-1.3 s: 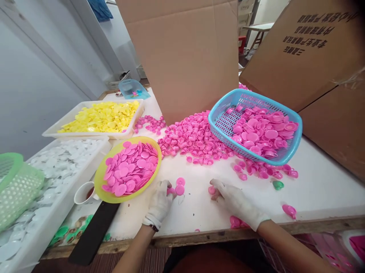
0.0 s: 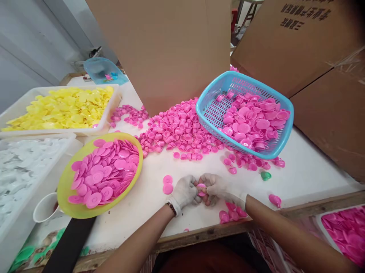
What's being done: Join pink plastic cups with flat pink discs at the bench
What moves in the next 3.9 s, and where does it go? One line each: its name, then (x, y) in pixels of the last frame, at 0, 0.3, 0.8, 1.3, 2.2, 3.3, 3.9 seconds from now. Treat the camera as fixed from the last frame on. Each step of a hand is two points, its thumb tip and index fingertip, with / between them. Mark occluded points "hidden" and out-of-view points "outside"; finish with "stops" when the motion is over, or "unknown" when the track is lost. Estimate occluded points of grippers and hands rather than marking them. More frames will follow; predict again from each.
flat pink disc: (201, 187) (201, 189) (218, 148) hidden hidden hidden hidden
small pink cup: (202, 193) (203, 194) (213, 148) hidden hidden hidden hidden
flat pink disc: (168, 180) (168, 180) (172, 178) (166, 183) (196, 192) (199, 195) (225, 123)
small pink cup: hidden hidden hidden (198, 165) (200, 196) (201, 200) (224, 127)
left hand: (205, 186)/(199, 188) (202, 193)/(199, 189) (177, 183)/(178, 178) (165, 186)/(167, 188) (202, 192)/(198, 192) (202, 197)/(198, 191) (169, 194)/(171, 190)
right hand: (199, 193)/(200, 188) (201, 187)/(201, 187) (219, 164)/(214, 156) (201, 171)/(200, 171) (199, 190)/(200, 190) (199, 193)/(200, 192) (232, 156)/(227, 151)

